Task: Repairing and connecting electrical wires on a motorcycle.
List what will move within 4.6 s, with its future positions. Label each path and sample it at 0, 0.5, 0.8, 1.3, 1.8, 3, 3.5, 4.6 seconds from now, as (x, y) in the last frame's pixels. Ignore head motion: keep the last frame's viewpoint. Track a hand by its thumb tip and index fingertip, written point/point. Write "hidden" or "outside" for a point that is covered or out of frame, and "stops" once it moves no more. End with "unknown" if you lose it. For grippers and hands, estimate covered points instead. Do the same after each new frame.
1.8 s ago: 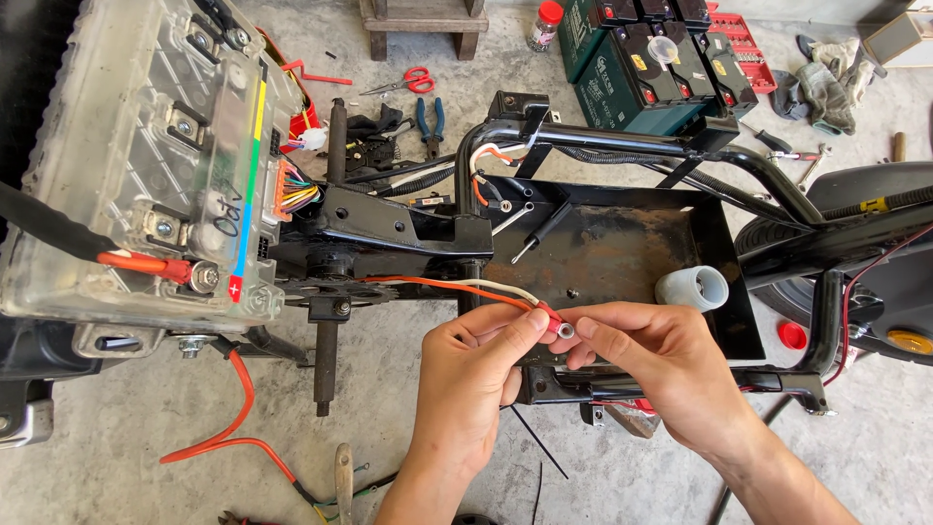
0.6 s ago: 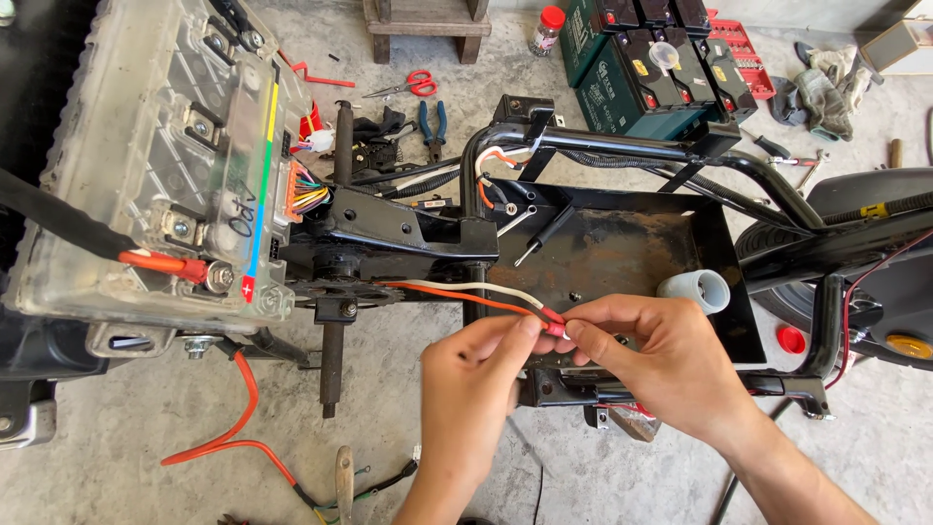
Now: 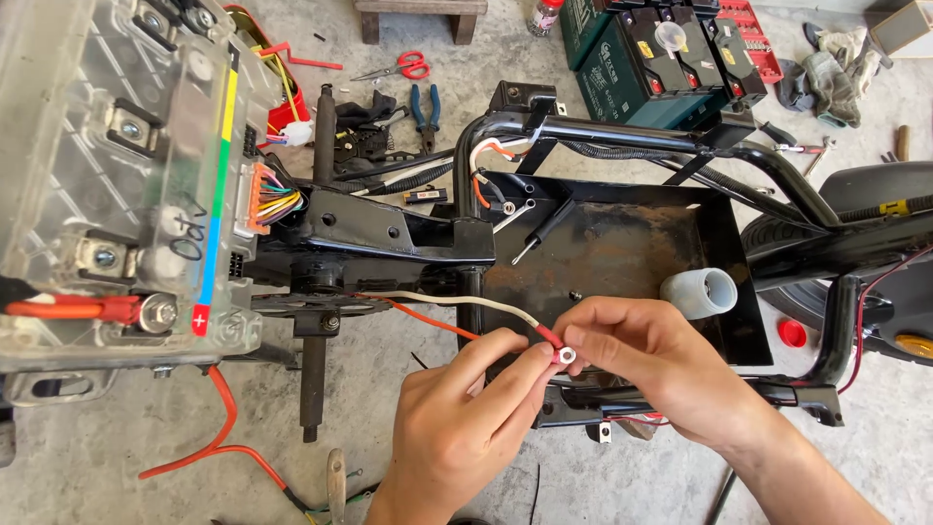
orange and white wire pair with ring terminals: (464, 312) (459, 309) (454, 307) (456, 308) (457, 311) (488, 314) (492, 314) (503, 315)
black zip tie: (421, 362) (428, 348) (423, 344) (420, 342) (420, 349) (402, 407) (453, 323) (464, 320)
left hand: (542, 370)/(545, 347) (540, 366)/(539, 339) (536, 359)/(532, 333) (540, 359)/(532, 332) (541, 367)/(538, 338) (322, 500)/(333, 465) (433, 406)/(447, 356) (449, 366)/(463, 295)
right hand: (575, 331)/(557, 352) (568, 335)/(547, 347) (578, 325)/(550, 337) (585, 327)/(552, 339) (581, 350)/(552, 348) (602, 352)/(584, 341) (606, 353)/(588, 342) (610, 355)/(591, 344)

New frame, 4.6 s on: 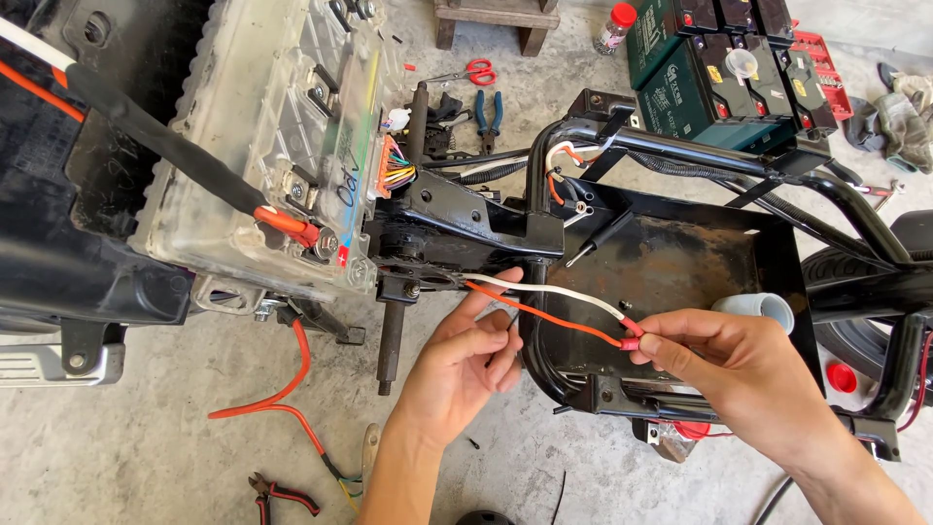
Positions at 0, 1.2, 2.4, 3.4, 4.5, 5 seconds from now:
orange and white wire pair with ring terminals: (551, 302) (549, 305) (553, 307) (511, 308) (503, 327) (505, 330)
black zip tie: (518, 299) (499, 295) (487, 326) (488, 324) (448, 324) (456, 328)
left hand: (502, 338)/(517, 278) (487, 335)/(508, 272) (490, 324)/(501, 300) (499, 308)/(511, 293) (462, 325)/(461, 308) (467, 327)/(465, 308)
right hand: (653, 345)/(635, 336) (654, 345)/(636, 332) (649, 351)/(632, 342) (520, 295)/(521, 282) (500, 305)/(485, 294) (504, 318)/(485, 300)

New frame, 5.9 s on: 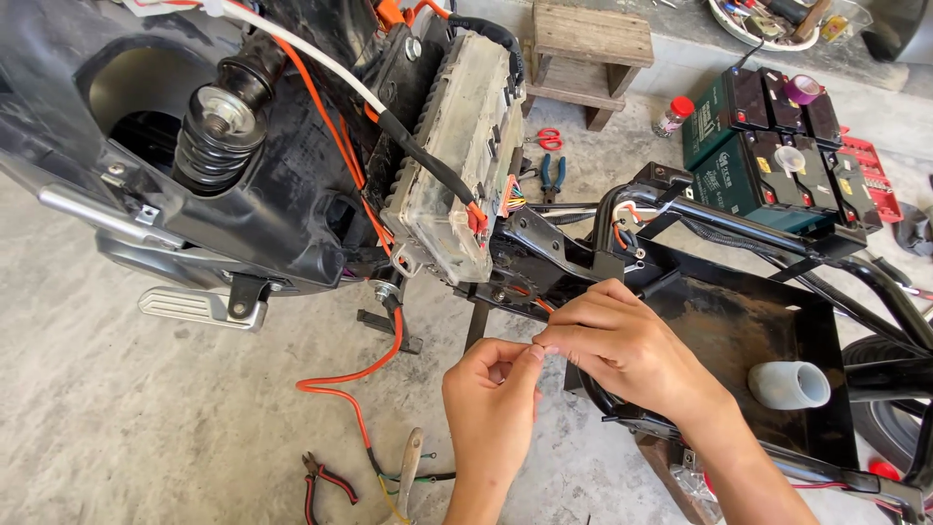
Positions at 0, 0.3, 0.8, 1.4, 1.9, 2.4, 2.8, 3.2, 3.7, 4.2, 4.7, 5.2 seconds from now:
orange and white wire pair with ring terminals: (547, 308) (582, 334) (586, 344) (582, 313) (582, 306) (587, 302) (583, 301) (581, 298) (583, 293) (575, 292) stops
black zip tie: (539, 350) (533, 360) (514, 355) (509, 329) (564, 286) stops
left hand: (538, 349)/(537, 360) (502, 397)/(493, 415) (547, 366)/(560, 331) (574, 308)/(565, 302) (626, 345)/(614, 327) (638, 351)/(639, 320) (633, 351)/(643, 330) (645, 349)/(643, 324) (645, 344)/(644, 322) (636, 344)/(636, 321) (633, 343)/(632, 321) (644, 340)/(636, 320)
right hand: (555, 355)/(545, 339) (577, 336)/(568, 319) (615, 368)/(606, 378) (649, 346)/(631, 347) (649, 334)/(631, 334) (643, 336)/(629, 347) (649, 331)/(633, 346) (650, 325)/(629, 342) (649, 318)/(630, 336) (643, 315)/(621, 333) (647, 312)/(625, 335) (646, 324)/(624, 333)

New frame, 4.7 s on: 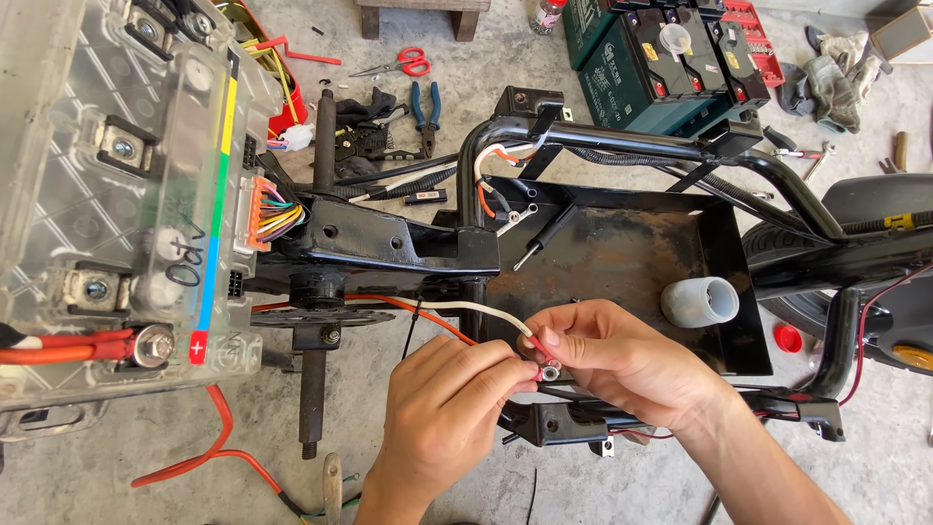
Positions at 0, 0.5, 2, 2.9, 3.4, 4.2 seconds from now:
orange and white wire pair with ring terminals: (453, 315) (452, 317) (451, 310) (452, 308) (456, 307) (472, 317)
left hand: (532, 382)/(524, 362) (544, 375)/(528, 360) (534, 364)/(519, 363) (531, 364)/(518, 356) (536, 367)/(522, 355) (433, 368)/(407, 341)
right hand: (547, 331)/(527, 354) (547, 344)/(526, 351) (545, 342)/(522, 349) (547, 341)/(524, 346) (551, 341)/(522, 349) (570, 362)/(547, 369)

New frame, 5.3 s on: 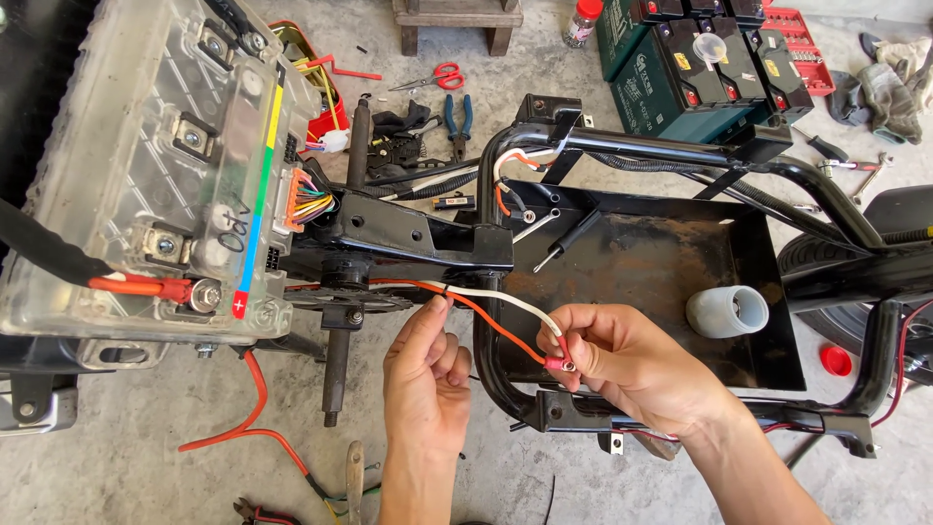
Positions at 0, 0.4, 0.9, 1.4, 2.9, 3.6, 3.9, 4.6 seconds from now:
orange and white wire pair with ring terminals: (484, 303) (490, 294) (478, 332) (478, 332) (478, 332) (478, 332) (478, 332) (443, 302)
black zip tie: (446, 292) (454, 283) (414, 348) (414, 348) (442, 309) (440, 405) (445, 438) (445, 438)
red and black handled cutting pliers: (255, 515) (255, 515) outside outside (443, 379) (301, 480) (244, 506) (260, 515)
left hand: (435, 307)/(439, 312) (446, 298)/(457, 295) (294, 454)/(292, 442) outside (406, 360)/(456, 389) (303, 489)/(283, 492) (240, 522)/outside (94, 307)/(94, 312)
right hand: (569, 344)/(555, 353) (574, 330)/(554, 333) (639, 381)/(625, 346) (398, 397)/(405, 344) (436, 377)/(427, 356) (425, 405)/(444, 379) outside/(382, 518) (383, 357)/(402, 333)

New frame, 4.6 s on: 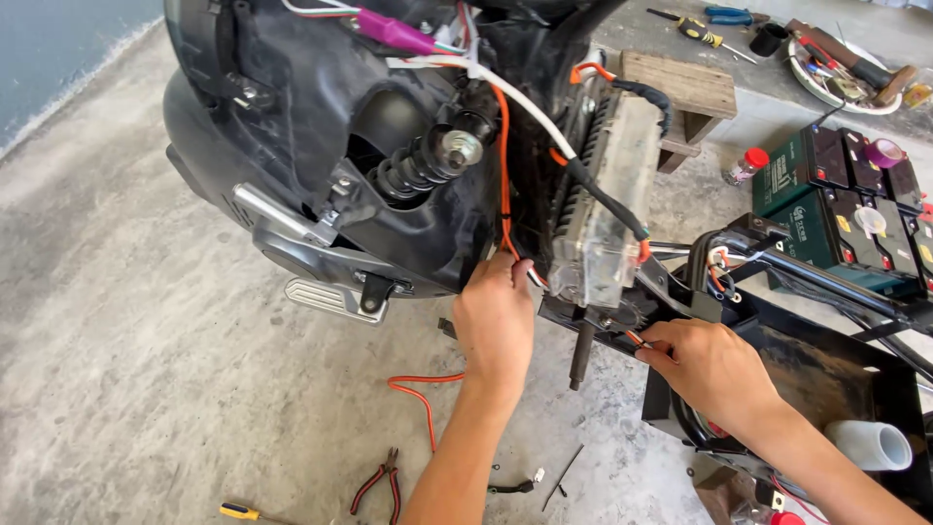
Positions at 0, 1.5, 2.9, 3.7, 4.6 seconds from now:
orange and white wire pair with ring terminals: (640, 341) (657, 340) (677, 339) (676, 345) (688, 355)
left hand: (525, 258)/(512, 261) (493, 241)/(491, 232) (493, 256)/(493, 245) (488, 259)/(467, 211) (494, 255)/(483, 216)

